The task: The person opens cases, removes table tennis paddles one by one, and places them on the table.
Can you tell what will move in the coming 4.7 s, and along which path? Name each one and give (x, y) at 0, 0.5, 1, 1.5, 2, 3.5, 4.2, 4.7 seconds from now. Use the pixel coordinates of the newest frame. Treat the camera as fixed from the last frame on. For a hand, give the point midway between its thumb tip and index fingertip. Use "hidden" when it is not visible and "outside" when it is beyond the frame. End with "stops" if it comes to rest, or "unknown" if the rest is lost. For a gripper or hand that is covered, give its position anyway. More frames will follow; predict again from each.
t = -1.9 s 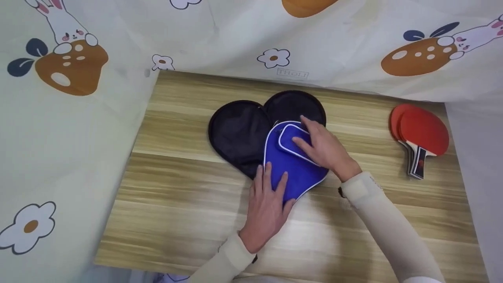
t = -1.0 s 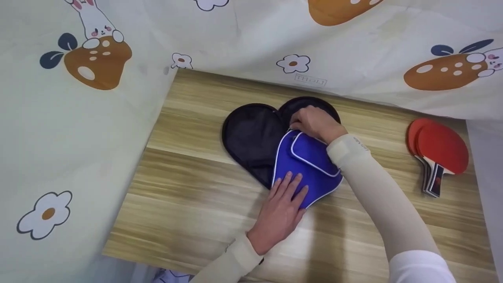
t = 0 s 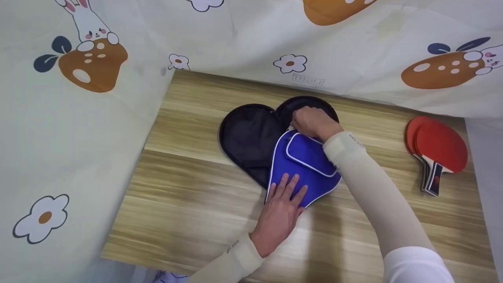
right hand: (293, 129) (309, 130) (329, 140) (341, 154) (342, 168) (343, 187) (319, 211) (292, 238)

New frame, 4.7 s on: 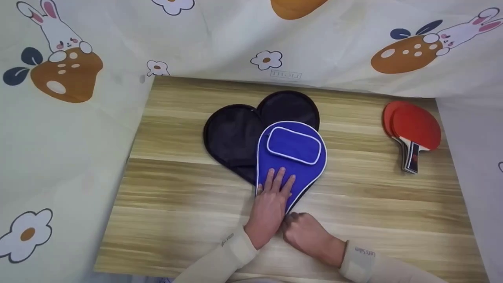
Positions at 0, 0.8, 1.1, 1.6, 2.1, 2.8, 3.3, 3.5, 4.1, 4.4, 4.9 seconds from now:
blue paddle case with white trim and black lining: (289, 160) (289, 160) (289, 160) (289, 160) (288, 157) (266, 162) (264, 162) (261, 162) (258, 165) (261, 163) (271, 159)
left hand: (289, 188) (289, 188) (293, 193) (293, 191) (283, 186) (242, 178) (231, 174) (232, 176) (235, 183) (242, 184) (254, 179)
right hand: (284, 229) (296, 223) (325, 188) (317, 173) stops

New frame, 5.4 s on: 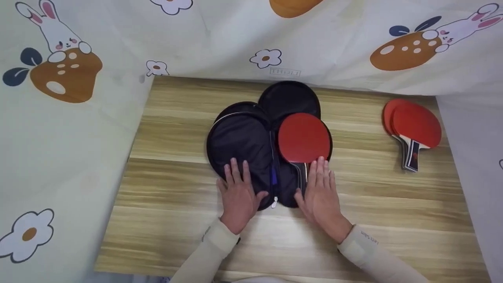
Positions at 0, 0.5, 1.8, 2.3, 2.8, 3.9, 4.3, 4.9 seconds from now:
red paddle with dark handle: (304, 144) (311, 143) (365, 136) (364, 138) (359, 144) stops
red paddle with dark handle: (300, 175) (300, 175) (300, 175) (300, 175) (300, 175) (304, 144) (312, 144) (353, 129)
right hand: (303, 178) (317, 175) (369, 164) (368, 166) (344, 161) (310, 179) (327, 177) (362, 166)

